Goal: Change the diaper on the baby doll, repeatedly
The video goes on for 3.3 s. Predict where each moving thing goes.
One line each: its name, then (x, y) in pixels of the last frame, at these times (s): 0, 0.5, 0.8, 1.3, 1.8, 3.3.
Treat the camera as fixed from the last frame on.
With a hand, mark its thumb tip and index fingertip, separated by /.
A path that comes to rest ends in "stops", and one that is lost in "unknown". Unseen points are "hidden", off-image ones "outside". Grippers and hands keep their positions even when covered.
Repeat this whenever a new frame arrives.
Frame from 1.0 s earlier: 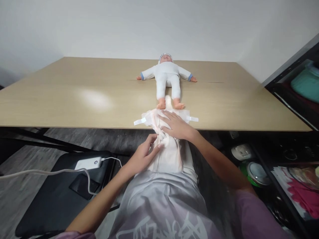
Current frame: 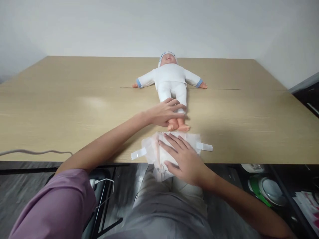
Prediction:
baby doll in white outfit: (170, 84) (167, 71) (169, 63) (164, 56) (160, 55) (167, 81)
white disposable diaper: (170, 154) (171, 156) (169, 156) (168, 114) (167, 110) (168, 109)
left hand: (175, 122)/(185, 119) (188, 103)/(192, 97) (189, 80)/(190, 67) (183, 61)/(182, 52) (179, 59)/(180, 51) (148, 118)/(159, 110)
right hand: (166, 161)/(159, 142) (168, 156)/(159, 139) (164, 137)/(157, 121) (162, 103)/(159, 91) (164, 97)/(162, 89) (191, 112)/(180, 114)

